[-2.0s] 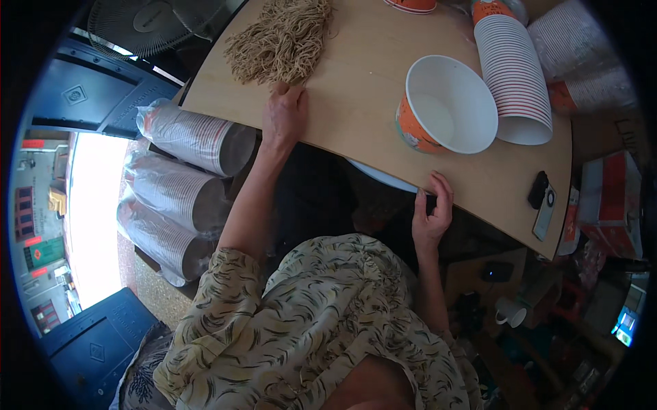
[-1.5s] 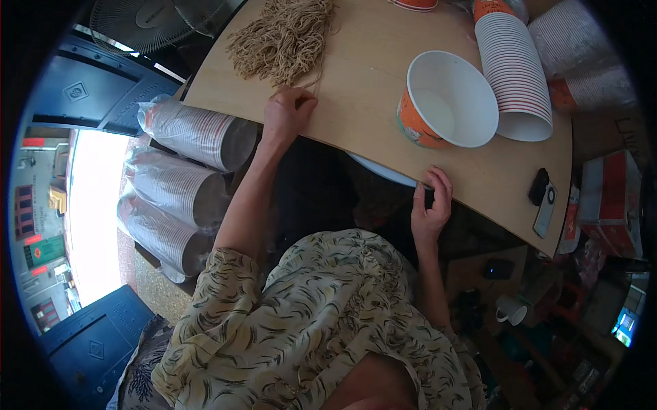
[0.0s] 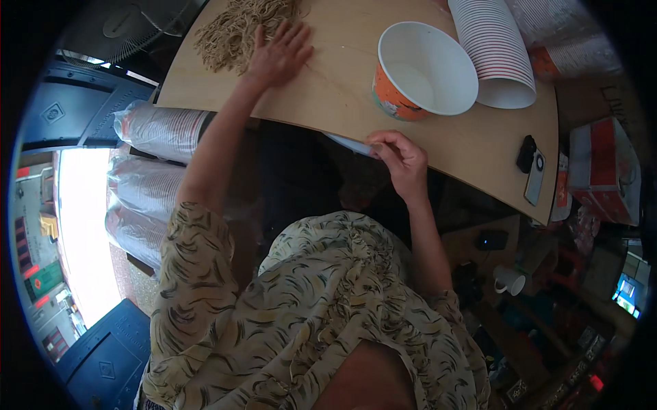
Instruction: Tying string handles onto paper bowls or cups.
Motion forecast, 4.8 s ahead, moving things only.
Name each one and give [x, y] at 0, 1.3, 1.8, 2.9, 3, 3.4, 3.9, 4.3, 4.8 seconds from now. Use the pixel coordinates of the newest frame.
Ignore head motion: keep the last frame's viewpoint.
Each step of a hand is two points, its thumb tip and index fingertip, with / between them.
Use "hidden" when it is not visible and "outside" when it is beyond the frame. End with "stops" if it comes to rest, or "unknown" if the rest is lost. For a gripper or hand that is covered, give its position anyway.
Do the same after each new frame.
orange and white paper bowl: [422, 72] [422, 72] [422, 72] [423, 74] [424, 74] [427, 75] [434, 83] stops
piece of tan string: [354, 138] [430, 196] [441, 177] [440, 136] [440, 135] [438, 136] [441, 146] [443, 139] [450, 117]
left hand: [305, 52]/[305, 28] [423, 189]/[420, 184] [407, 126]/[415, 114] [418, 110]/[418, 99] [419, 110]/[417, 100] [420, 114]/[420, 105] [426, 128]/[426, 117] [432, 119]/[426, 111] [454, 98]/[443, 100]
right hand: [378, 145]/[373, 141] [432, 200]/[430, 196] [443, 185]/[441, 184] [430, 132]/[431, 138] [431, 132]/[431, 138] [429, 131]/[430, 136] [431, 134]/[431, 138] [431, 132]/[430, 132] [448, 125]/[448, 118]

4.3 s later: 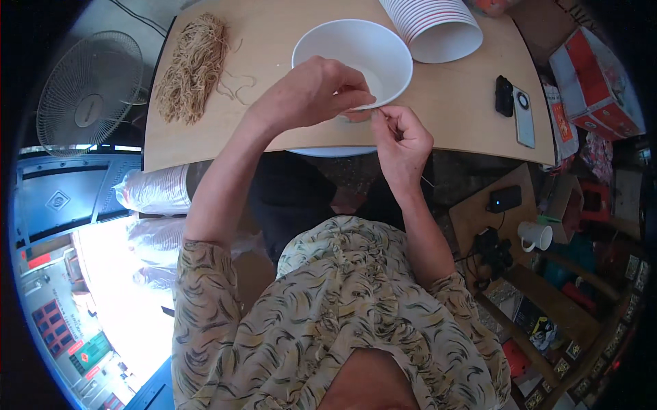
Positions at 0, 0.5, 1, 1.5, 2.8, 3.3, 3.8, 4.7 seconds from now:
orange and white paper bowl: [354, 64] [350, 68] [334, 51] [347, 60] stops
piece of tan string: [384, 115] [376, 89] [412, 80] [449, 75] [460, 93] [476, 91] [446, 87] [435, 88]
left hand: [366, 99]/[361, 94] [373, 69]/[370, 76] [380, 97]/[381, 75] [442, 99]/[443, 89] [454, 92]/[460, 92] [435, 92]/[435, 92] [434, 91]/[429, 97] [426, 71]/[428, 88]
right hand: [376, 113]/[376, 112] [383, 98]/[384, 92] [445, 71]/[438, 62] [452, 78]/[445, 70] [466, 81]/[460, 72] [521, 87]/[520, 64] [459, 90]/[459, 74] [450, 81]/[444, 85]

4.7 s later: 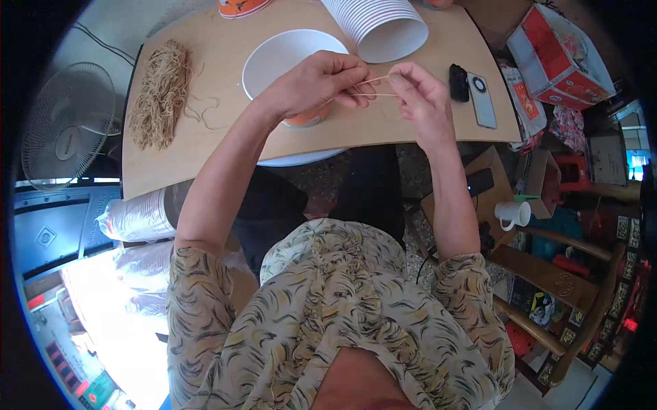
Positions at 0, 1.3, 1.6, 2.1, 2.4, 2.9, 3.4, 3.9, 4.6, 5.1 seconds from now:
piece of tan string: [380, 84] [363, 89] [362, 89] [366, 77] [358, 85] [361, 87] [362, 89] [366, 90] [368, 94] [361, 96]
left hand: [368, 69]/[374, 85] [355, 88]/[360, 80] [353, 88]/[354, 81] [350, 83]/[348, 82] [352, 82]/[354, 79] [352, 85]/[353, 83] [352, 92]/[354, 86] [356, 94]/[360, 89] [355, 100]/[357, 98] [354, 100]/[354, 95]
right hand: [394, 75]/[389, 80] [369, 83]/[372, 88] [368, 85]/[370, 90] [380, 78]/[375, 71] [359, 99]/[363, 86] [363, 91]/[362, 88] [367, 88]/[364, 89] [376, 89]/[367, 93] [384, 90]/[369, 91] [366, 95]/[363, 93]

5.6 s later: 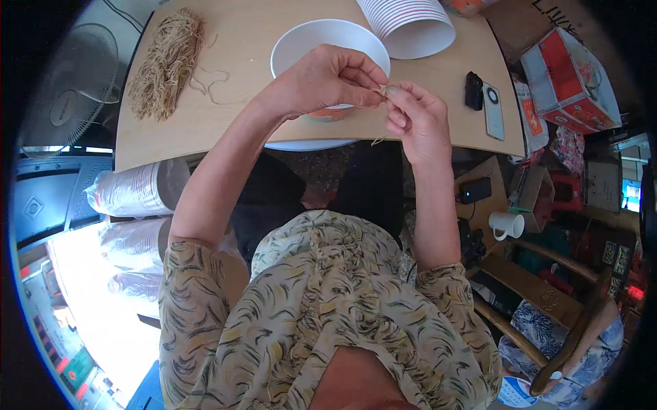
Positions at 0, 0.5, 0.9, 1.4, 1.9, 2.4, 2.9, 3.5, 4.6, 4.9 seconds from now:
piece of tan string: [384, 92] [385, 91] [390, 96] [382, 98] [389, 102] [387, 100] [394, 92] [408, 125] [436, 130] [416, 89]
left hand: [375, 99]/[380, 87] [375, 94]/[378, 86] [376, 91]/[378, 86] [372, 97]/[376, 92] [377, 96]/[375, 95] [376, 99]/[377, 95] [376, 97]/[384, 82] [388, 128]/[400, 115] [304, 95]/[298, 85] [310, 107]/[309, 80]
right hand: [391, 88]/[388, 91] [390, 89]/[389, 90] [396, 88]/[391, 85] [386, 95]/[385, 92] [396, 93]/[389, 92] [391, 92]/[386, 92] [411, 87]/[406, 89] [407, 127]/[407, 129] [445, 138]/[434, 128] [440, 104]/[424, 98]

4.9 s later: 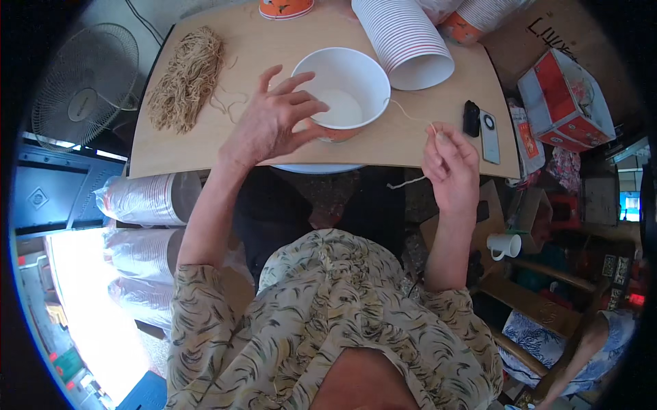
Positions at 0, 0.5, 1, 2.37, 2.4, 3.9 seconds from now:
orange and white paper bowl: [340, 92] [311, 84] [307, 71] [307, 71] [307, 71] [315, 73]
piece of tan string: [419, 120] [386, 80] [376, 63] [355, 98] [355, 98] [343, 57]
left hand: [326, 133]/[326, 109] [286, 122]/[289, 92] [319, 121]/[319, 99] [322, 150]/[324, 147] [320, 149]/[321, 145] [325, 112]/[332, 100]
right hand: [439, 133]/[426, 127] [411, 98]/[393, 105] [405, 77]/[394, 81] [348, 153]/[347, 149] [348, 153]/[347, 149] [338, 110]/[345, 108]

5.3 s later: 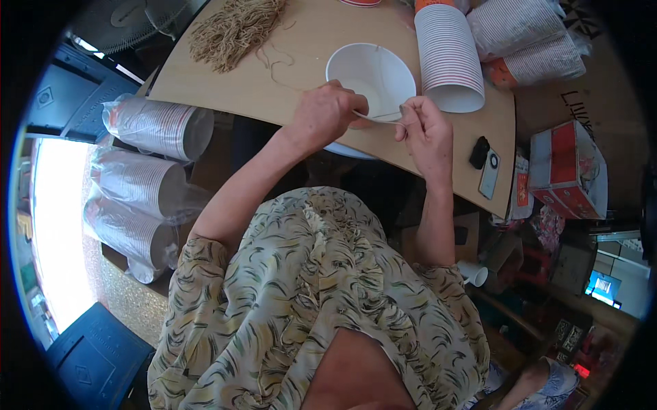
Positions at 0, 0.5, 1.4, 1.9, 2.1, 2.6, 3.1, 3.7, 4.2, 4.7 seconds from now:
orange and white paper bowl: [370, 83] [368, 94] [369, 63] stops
piece of tan string: [388, 114] [378, 108] [374, 71] [380, 91] [383, 86] [376, 84] [372, 82] [362, 85] [359, 85] [364, 73]
left hand: [355, 115]/[360, 110] [357, 107]/[367, 92] [359, 72]/[366, 90] [371, 82]/[370, 103] [367, 83]/[371, 100] [364, 86]/[367, 93] [356, 83]/[360, 84] [352, 92]/[356, 83] [349, 90]/[352, 82] [349, 76]/[350, 73]
right hand: [404, 109]/[403, 114] [394, 95]/[397, 96] [385, 79]/[379, 61] [385, 93]/[388, 90] [389, 92]/[391, 90] [392, 80]/[388, 81] [390, 73]/[386, 78] [368, 77]/[365, 84] [363, 79]/[358, 87] [382, 79]/[385, 70]

